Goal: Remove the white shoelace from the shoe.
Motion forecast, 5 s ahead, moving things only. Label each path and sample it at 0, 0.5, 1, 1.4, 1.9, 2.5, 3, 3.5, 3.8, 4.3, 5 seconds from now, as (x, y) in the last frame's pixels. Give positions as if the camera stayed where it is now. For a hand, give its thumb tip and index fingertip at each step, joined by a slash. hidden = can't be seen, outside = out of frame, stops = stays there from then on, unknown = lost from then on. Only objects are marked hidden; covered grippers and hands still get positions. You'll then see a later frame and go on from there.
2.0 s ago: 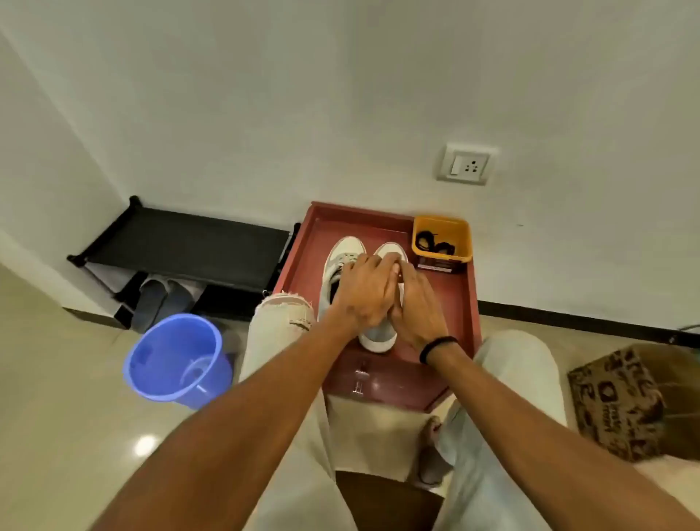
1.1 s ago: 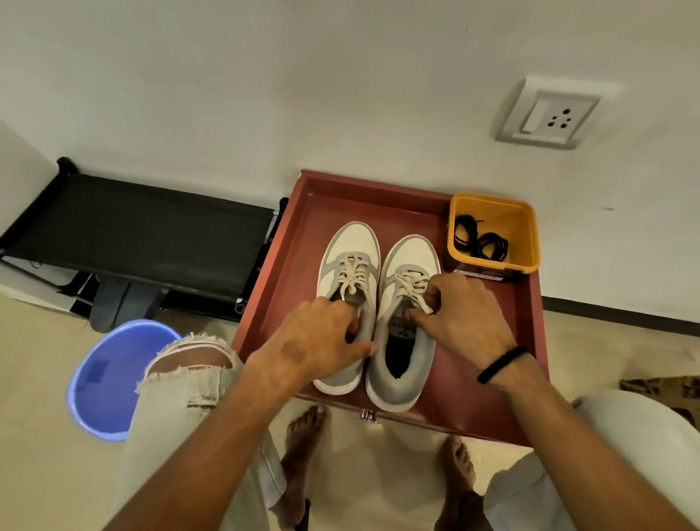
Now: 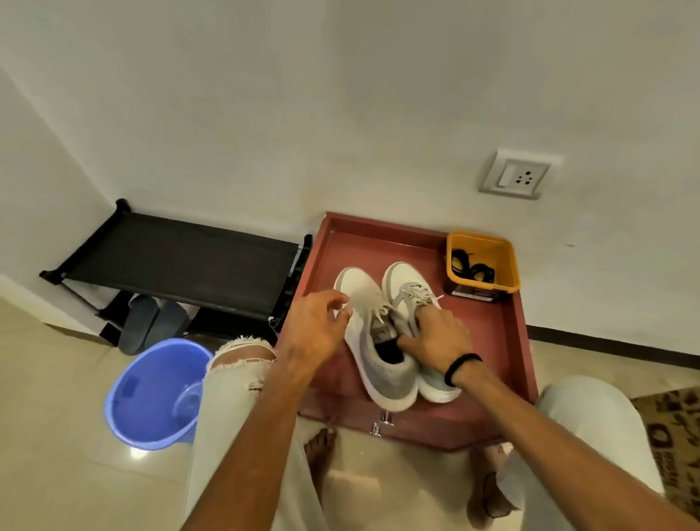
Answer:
white and grey sneaker: (375, 337) (421, 354) (399, 327) (431, 362) (428, 376) stops
white and grey sneaker: (419, 323) (370, 329) (351, 308) (346, 300) stops
white shoelace: (377, 313) (429, 340) (401, 317) (428, 351) (435, 359) (430, 365) (433, 356) (429, 350) (426, 347) (428, 357) (432, 361)
left hand: (351, 309)/(348, 299) (355, 346)/(357, 292) (358, 339)/(323, 272) (349, 334)/(321, 273) (442, 376)/(433, 356) (434, 346)/(427, 352) (424, 351)/(428, 336) (425, 340)/(424, 337) (414, 334)/(413, 332) (356, 297)/(354, 293) (432, 346)/(433, 341)
right hand: (399, 336)/(421, 334) (418, 295)/(403, 303) (376, 305)/(392, 281) (426, 382)/(438, 326) (442, 382)/(450, 339) (434, 352)/(428, 344) (456, 315)/(454, 310) (442, 346)/(435, 327) (441, 340)/(438, 319) (523, 305)/(529, 299) (432, 372)/(435, 329)

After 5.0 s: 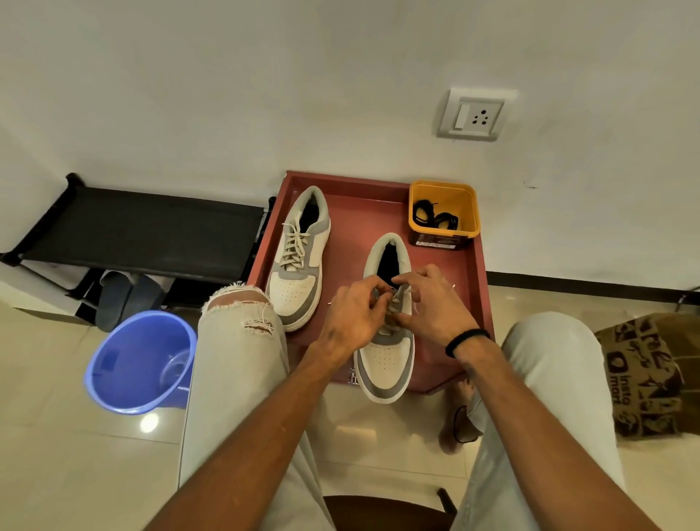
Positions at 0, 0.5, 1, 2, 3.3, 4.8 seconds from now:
white and grey sneaker: (386, 322) (389, 325) (391, 338) (392, 334) stops
white shoelace: (390, 307) (390, 312) (391, 322) (386, 307) (392, 316) (392, 318)
left hand: (388, 291)/(389, 287) (377, 280)/(381, 290) (389, 299)/(376, 312) (345, 264)/(343, 263) (385, 297)/(383, 288) (378, 302)/(371, 298)
right hand: (389, 316)/(393, 276) (398, 322)/(409, 291) (396, 330)/(401, 297) (392, 328)/(402, 294) (411, 297)/(420, 311) (406, 277)/(405, 280)

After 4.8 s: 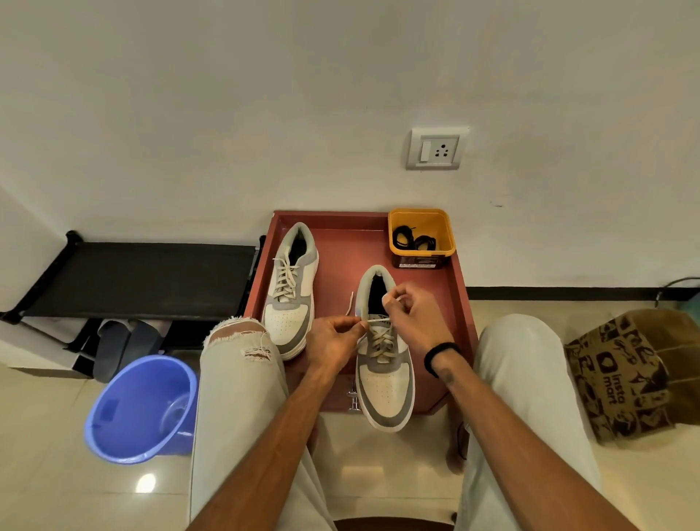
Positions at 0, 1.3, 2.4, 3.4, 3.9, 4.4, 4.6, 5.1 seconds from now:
white shoelace: (381, 336) (382, 338) (373, 331) (364, 338) (379, 334) (378, 339) (373, 340) (381, 335)
left hand: (367, 323)/(361, 320) (382, 320)/(377, 331) (337, 296)/(332, 298) (323, 298)/(312, 291) (377, 320)/(371, 311) (364, 327)/(362, 315) (363, 327)/(352, 314) (364, 327)/(351, 320)
right hand: (390, 297)/(389, 299) (389, 337)/(389, 310) (386, 345)/(389, 311) (382, 341)/(385, 314) (381, 332)/(386, 332) (379, 325)/(381, 317) (372, 330)/(374, 321) (400, 301)/(400, 304)

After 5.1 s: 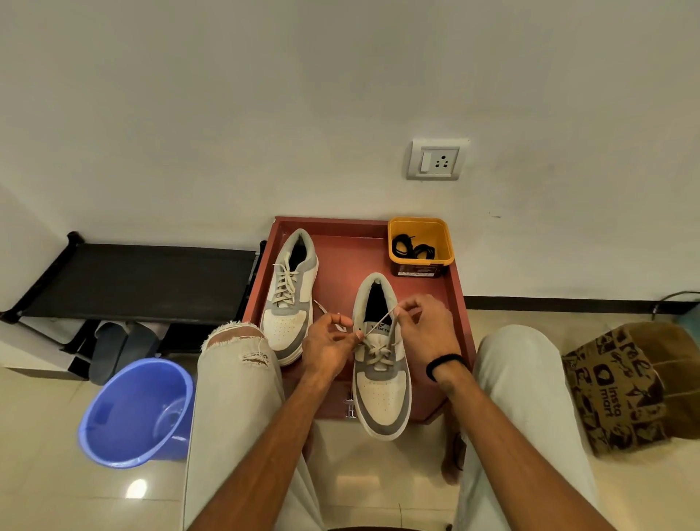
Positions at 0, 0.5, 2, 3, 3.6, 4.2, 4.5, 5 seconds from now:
white shoelace: (378, 343) (379, 348) (377, 346) (384, 350) (382, 352) (383, 349) (381, 357) (385, 361)
left hand: (362, 335)/(349, 327) (362, 334)/(349, 327) (363, 335)/(351, 329) (369, 332)/(362, 314) (383, 339)/(382, 336) (378, 337)/(378, 344) (382, 350)/(364, 367) (388, 358)/(382, 351)
right hand: (398, 309)/(399, 313) (381, 319)/(379, 321) (381, 329)/(382, 330) (413, 302)/(409, 303) (384, 356)/(381, 317) (389, 363)/(384, 319) (386, 365)/(383, 323) (391, 380)/(387, 330)

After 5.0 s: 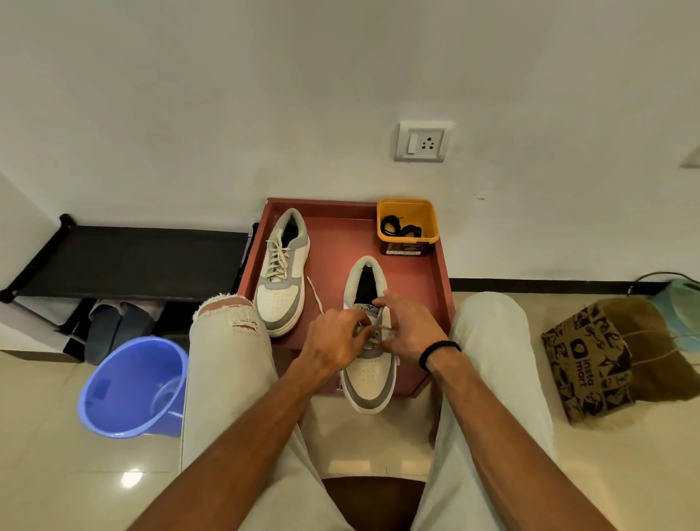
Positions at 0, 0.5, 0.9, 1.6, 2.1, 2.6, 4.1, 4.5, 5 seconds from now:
white shoelace: (372, 328) (358, 323) (369, 329) (355, 319) (370, 328) (356, 322) stops
left hand: (375, 325)/(369, 320) (331, 293)/(326, 300) (368, 324)/(368, 310) (327, 286)/(321, 275) (362, 316)/(361, 311) (324, 292)/(320, 290) (352, 312)/(351, 322) stops
right hand: (377, 345)/(374, 299) (377, 341)/(372, 298) (376, 337)/(372, 298) (377, 342)/(372, 298) (379, 341)/(373, 299) (378, 343)/(371, 298) (366, 320)/(362, 311) (371, 307)/(369, 309) (368, 306)/(365, 309)

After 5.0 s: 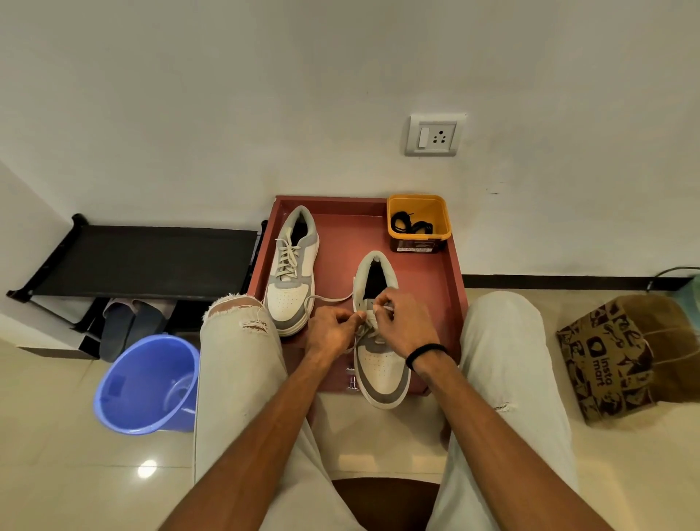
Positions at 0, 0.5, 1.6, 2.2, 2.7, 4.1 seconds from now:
white shoelace: (371, 322) (372, 321) (372, 322) (373, 323) (383, 327) (384, 328)
left hand: (364, 313)/(363, 322) (365, 310)/(362, 325) (366, 310)/(364, 325) (370, 312)/(366, 329) (369, 314)/(367, 323) (377, 323)/(372, 331)
right hand: (380, 306)/(377, 309) (382, 302)/(379, 303) (375, 306)/(374, 308) (383, 304)/(378, 304) (405, 302)/(401, 295) (390, 335)/(386, 298)

